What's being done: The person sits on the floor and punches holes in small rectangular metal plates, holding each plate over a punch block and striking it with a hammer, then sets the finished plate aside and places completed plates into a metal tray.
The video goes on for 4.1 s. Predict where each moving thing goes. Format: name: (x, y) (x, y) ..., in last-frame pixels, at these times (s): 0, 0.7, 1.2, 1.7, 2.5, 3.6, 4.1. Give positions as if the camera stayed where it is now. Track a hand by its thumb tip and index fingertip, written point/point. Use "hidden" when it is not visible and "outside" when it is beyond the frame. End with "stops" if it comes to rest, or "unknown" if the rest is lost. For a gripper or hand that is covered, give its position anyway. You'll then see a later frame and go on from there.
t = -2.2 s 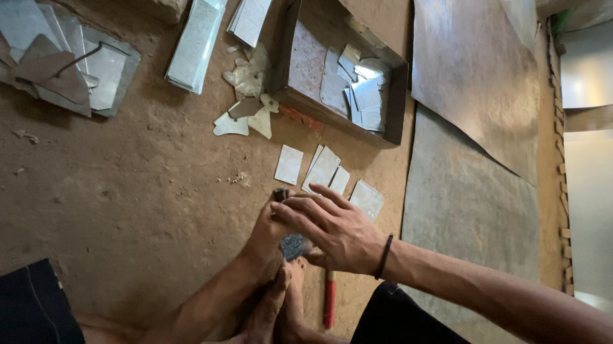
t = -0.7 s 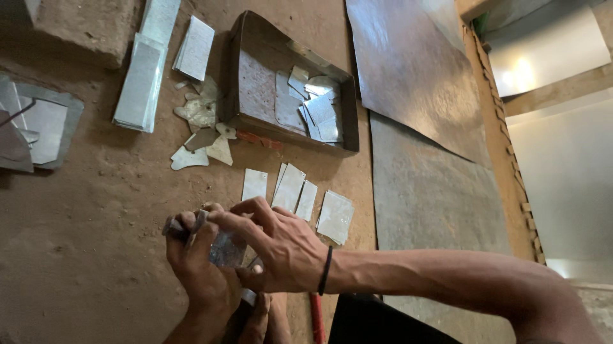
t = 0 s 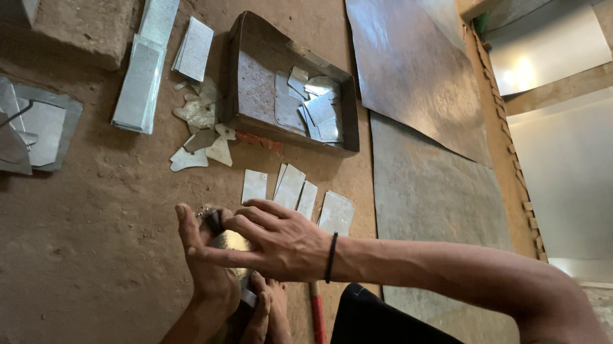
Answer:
steel punch: (214, 222) (181, 196) hidden hidden (125, 230) (207, 255) (192, 243)
small rectangular metal plates: (233, 248) (223, 213) (239, 188) (214, 196) (182, 207) (256, 247) (260, 242)
left hand: (178, 215)/(218, 214) (169, 196)/(190, 205) unknown
right hand: (242, 247)/(196, 251) (247, 222)/(254, 229) (255, 215)/(258, 218) (277, 294)/(266, 271) (211, 216)/(209, 204) (269, 267)/(269, 262) (269, 266)/(268, 265)

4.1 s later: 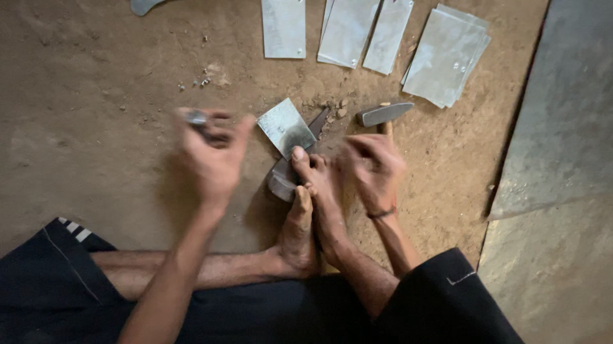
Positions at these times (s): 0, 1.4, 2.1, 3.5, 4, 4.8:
hammer with red-ended wooden handle: (387, 131) (369, 180) (545, 280) (404, 152) stops
steel punch: (203, 125) (314, 140) (290, 109) (50, 110) (122, 101) (276, 123)
small rectangular metal plates: (286, 128) (286, 128) (297, 143) (92, 101) (170, 123) (293, 142)
left hand: (243, 120)/(220, 119) (306, 147)/(320, 128) (291, 118)/(299, 107) (98, 101)/(75, 99) (188, 98)/(141, 94) (290, 127)/(279, 116)
right hand: (315, 147)/(318, 144) (301, 171)/(301, 154) (298, 174)/(298, 155) (234, 84)/(219, 71) (280, 99)/(283, 91) (319, 143)/(321, 137)

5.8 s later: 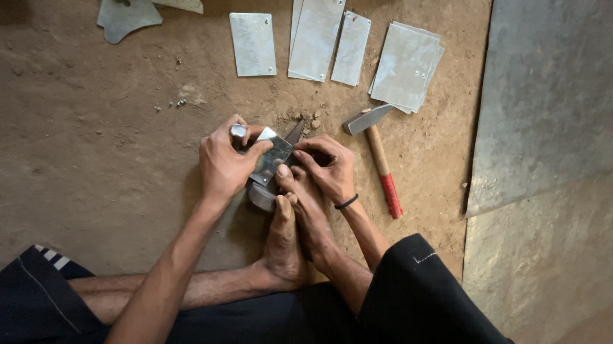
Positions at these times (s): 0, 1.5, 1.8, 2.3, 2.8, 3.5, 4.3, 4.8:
hammer with red-ended wooden handle: (379, 158) (372, 174) (574, 254) (584, 306) (569, 297) (356, 189) (564, 275) (546, 272)
steel punch: (238, 135) (282, 130) (295, 144) (293, 139) (295, 140) (298, 149) (296, 143) (297, 142)
small rectangular metal plates: (269, 156) (267, 137) stops
left hand: (270, 141)/(246, 140) (285, 143)/(286, 126) (286, 154)/(293, 134) (289, 149)/(292, 131) (289, 151)/(293, 134) (291, 158)/(298, 139) (289, 153)/(294, 133) (288, 152)/(294, 130)
right hand: (299, 153)/(299, 146) (284, 183)/(284, 173) (283, 185)/(283, 171) (284, 188)/(282, 174) (285, 188)/(283, 174) (284, 185)/(285, 173) (282, 195)/(278, 177) (278, 195)/(276, 178)

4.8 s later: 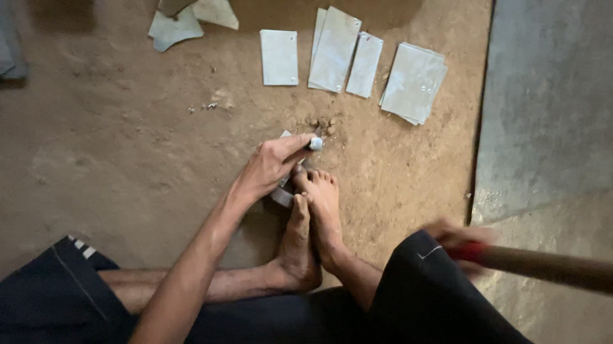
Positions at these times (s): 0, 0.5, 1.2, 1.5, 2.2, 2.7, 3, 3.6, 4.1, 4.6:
hammer with red-ended wooden handle: (551, 268) (550, 283) (369, 159) stops
steel punch: (314, 145) (285, 118) (280, 121) (282, 122) (280, 123) (277, 120) (262, 134) (237, 130) (193, 122) (206, 128)
small rectangular metal plates: (286, 140) (288, 160) (287, 159) (287, 158) (286, 158) (286, 158) (288, 158) (290, 128) (281, 58) (281, 58)
left hand: (306, 154)/(312, 135) (286, 124)/(292, 113) (280, 128)/(285, 115) (281, 128)/(288, 118) (280, 128)/(288, 119) (275, 124)/(282, 117) (269, 139)/(255, 137) (272, 135)/(253, 133) (225, 114)/(223, 114) (223, 115)/(215, 121)
right hand: (295, 195)/(294, 179) (300, 192)/(294, 172) (387, 76)/(385, 58) (373, 65)/(370, 47) (398, 43)/(395, 21) (420, 41)/(423, 35) (383, 121)/(389, 103) (306, 149)/(314, 126) (316, 90)/(321, 84) outside

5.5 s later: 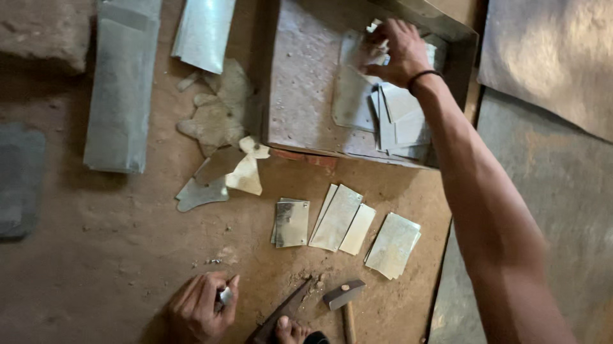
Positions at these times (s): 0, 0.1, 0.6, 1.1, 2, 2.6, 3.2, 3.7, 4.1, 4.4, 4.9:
steel punch: (223, 298) (223, 297) (189, 281) (185, 295) (192, 307) (218, 306) (228, 309) (223, 311) (219, 312) (191, 315) hidden
small rectangular metal plates: (369, 53) (367, 56) (290, 222) (242, 320) (261, 323) outside outside outside outside outside (202, 342)
left hand: (233, 277)/(222, 283) (232, 276)/(222, 282) (232, 278)/(215, 278) (229, 304)/(204, 296) (238, 315)/(210, 307) (242, 328)/(250, 308) (237, 330)/(249, 311) (228, 311)/(236, 313) (224, 310)/(240, 306) (215, 314)/(215, 305) (164, 300)/(187, 305)
right hand: (369, 69)/(379, 39) (364, 68)/(374, 37) (301, 219)/(308, 206) (262, 314)/(269, 296) (294, 309)/(293, 292) (254, 341)/(257, 306) outside outside outside outside/(218, 343) outside/(229, 321)

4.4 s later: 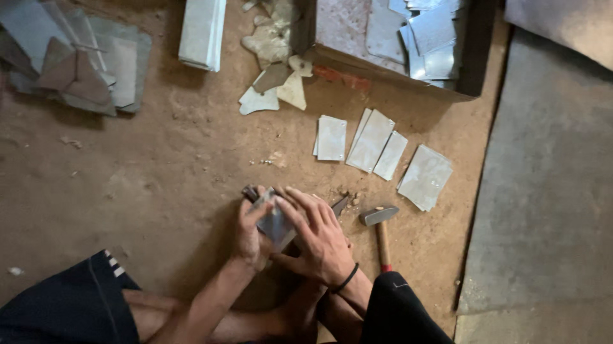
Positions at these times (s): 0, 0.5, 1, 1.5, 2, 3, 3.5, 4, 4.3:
steel punch: (251, 195) hidden hidden hidden (252, 191) (203, 181) (267, 181) (299, 183) (284, 183)
small rectangular metal plates: (274, 222) (261, 215) (255, 209) (255, 209) (261, 223) (233, 199) (288, 205) (317, 214) (319, 207)
left hand: (270, 196)/(270, 192) (230, 184)/(246, 192) (226, 179)/(239, 191) (224, 176)/(241, 190) (231, 174)/(260, 196) (179, 167)/(215, 182) (253, 166)/(274, 185) (308, 180)/(311, 189) (308, 196)/(294, 184)
right hand: (274, 255)/(277, 200) (274, 241)/(284, 191) (326, 160)/(330, 135) (321, 164)/(323, 149) (275, 239)/(254, 196) (308, 191)/(314, 187) (337, 223)/(338, 218) (333, 223)/(331, 219) (339, 221)/(336, 215)

